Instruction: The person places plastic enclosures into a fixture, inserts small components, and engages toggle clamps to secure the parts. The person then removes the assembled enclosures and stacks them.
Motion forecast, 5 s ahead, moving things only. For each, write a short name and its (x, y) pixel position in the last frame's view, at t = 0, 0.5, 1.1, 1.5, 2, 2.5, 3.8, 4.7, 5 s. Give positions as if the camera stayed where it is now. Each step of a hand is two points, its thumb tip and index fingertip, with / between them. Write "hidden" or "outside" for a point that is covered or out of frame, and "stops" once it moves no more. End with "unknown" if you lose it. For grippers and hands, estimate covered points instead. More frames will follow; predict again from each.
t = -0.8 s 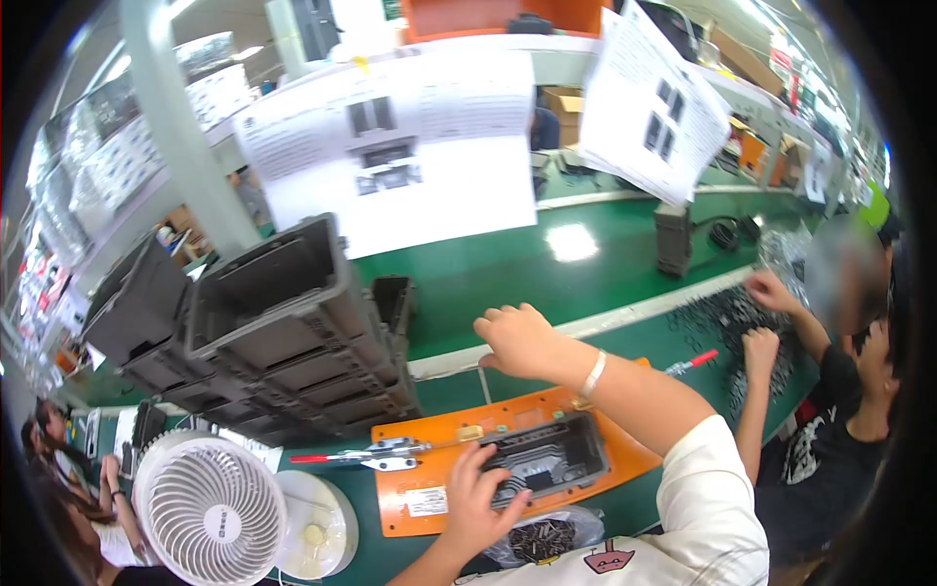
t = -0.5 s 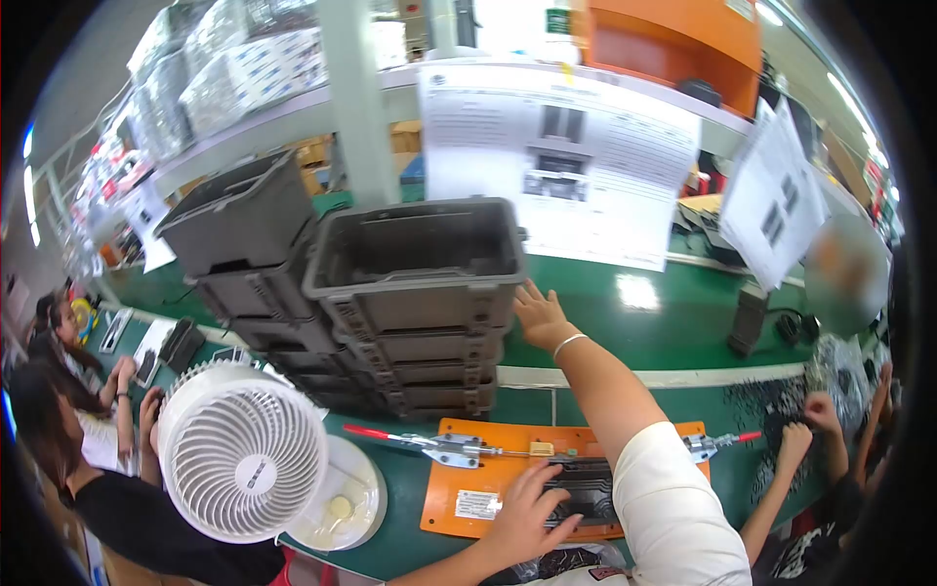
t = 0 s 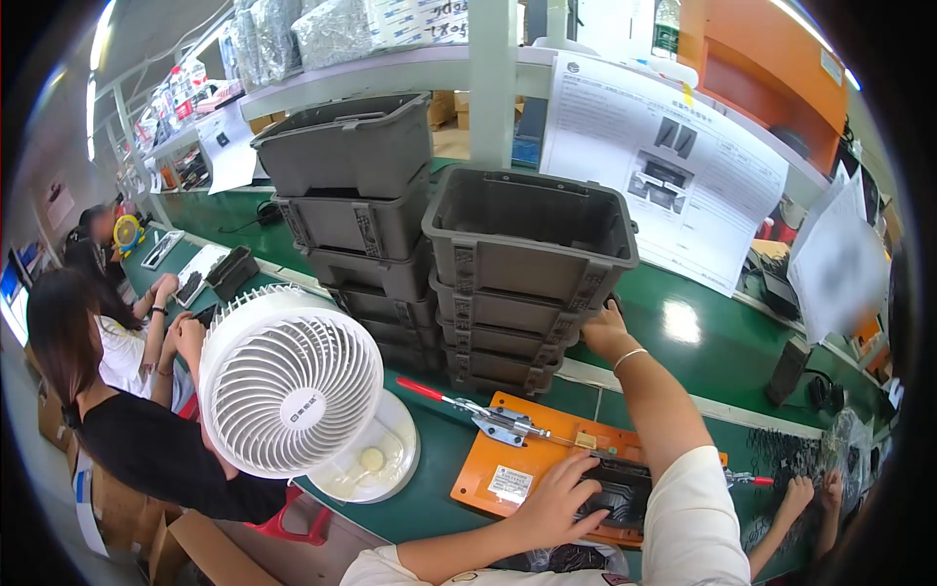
dark gray plastic enclosure: (612, 303) (735, 353) (505, 165) (503, 169) (525, 173) (537, 160) stops
left hand: (602, 511)/(597, 488) (605, 511)/(597, 490) (601, 512)/(594, 491) (601, 512)/(595, 491) (598, 511)/(594, 489) (464, 353)/(408, 313) (478, 311)/(434, 283) (442, 328)/(437, 319) (468, 378)/(454, 351)
right hand: (584, 328)/(579, 320) (752, 380)/(761, 334) (526, 171)/(538, 143) (521, 202)/(530, 148) (588, 186)/(603, 126) (601, 344)/(670, 253) (545, 339)/(565, 314) (525, 385)/(538, 359) (552, 432)/(573, 380)

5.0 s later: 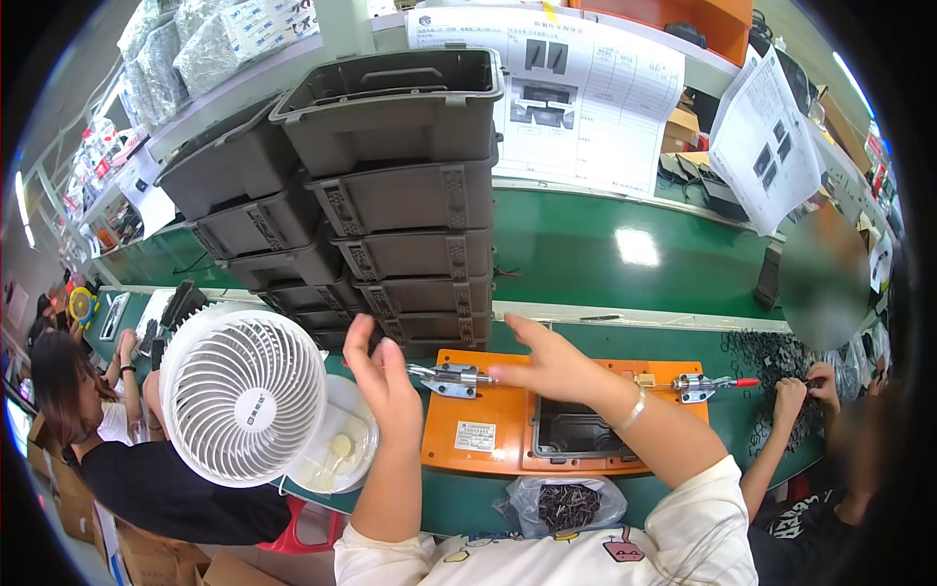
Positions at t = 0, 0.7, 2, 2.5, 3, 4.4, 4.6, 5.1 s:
left hand: (392, 341)/(375, 319) (662, 563)/(714, 570) (547, 469)/(562, 463) (552, 470)/(566, 460) stops
right hand: (493, 376)/(506, 320) (559, 491)/(565, 440) (565, 525)/(557, 508) (558, 527)/(550, 502) (553, 526)/(548, 510) (574, 523)/(563, 508) (576, 524)/(568, 515) (566, 523)/(558, 514)

